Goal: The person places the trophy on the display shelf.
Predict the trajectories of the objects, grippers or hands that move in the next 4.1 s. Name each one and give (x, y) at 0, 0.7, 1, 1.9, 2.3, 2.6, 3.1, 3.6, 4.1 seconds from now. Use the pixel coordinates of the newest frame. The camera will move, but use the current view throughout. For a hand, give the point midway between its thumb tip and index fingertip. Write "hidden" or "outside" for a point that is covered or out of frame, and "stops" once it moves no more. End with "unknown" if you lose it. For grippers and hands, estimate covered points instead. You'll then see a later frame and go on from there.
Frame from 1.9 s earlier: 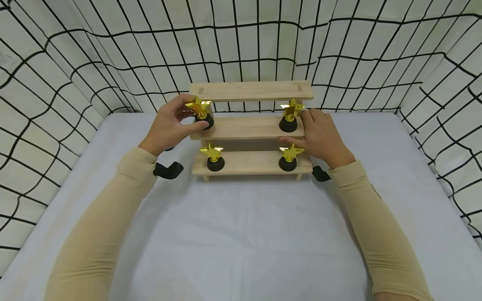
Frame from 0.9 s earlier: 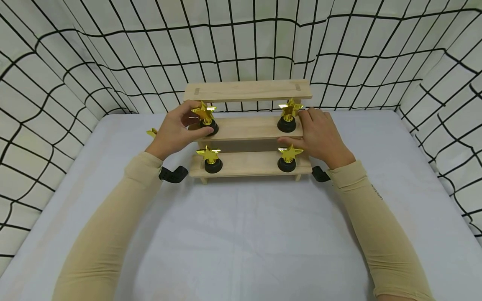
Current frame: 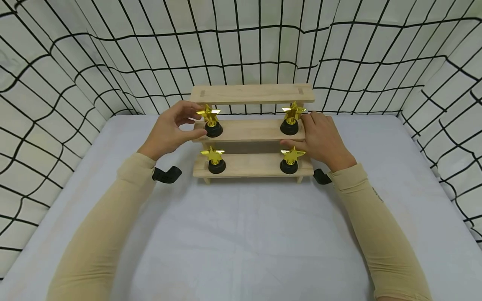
left hand: (196, 121) (165, 122) (155, 123) (158, 133) (161, 137) (162, 140) (161, 142) stops

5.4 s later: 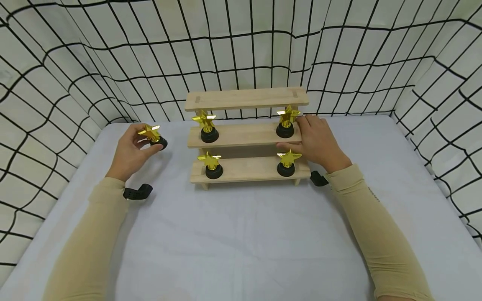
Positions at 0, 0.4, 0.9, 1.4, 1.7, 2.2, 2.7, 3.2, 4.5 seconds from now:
gold star trophy with black base: (154, 137) (149, 125) (155, 105) (169, 90) (178, 81) (211, 77) (234, 73) (245, 81) (245, 84)
left hand: (150, 139) (146, 127) (151, 108) (164, 93) (174, 83) (205, 79) (227, 75) (239, 82) (239, 86)

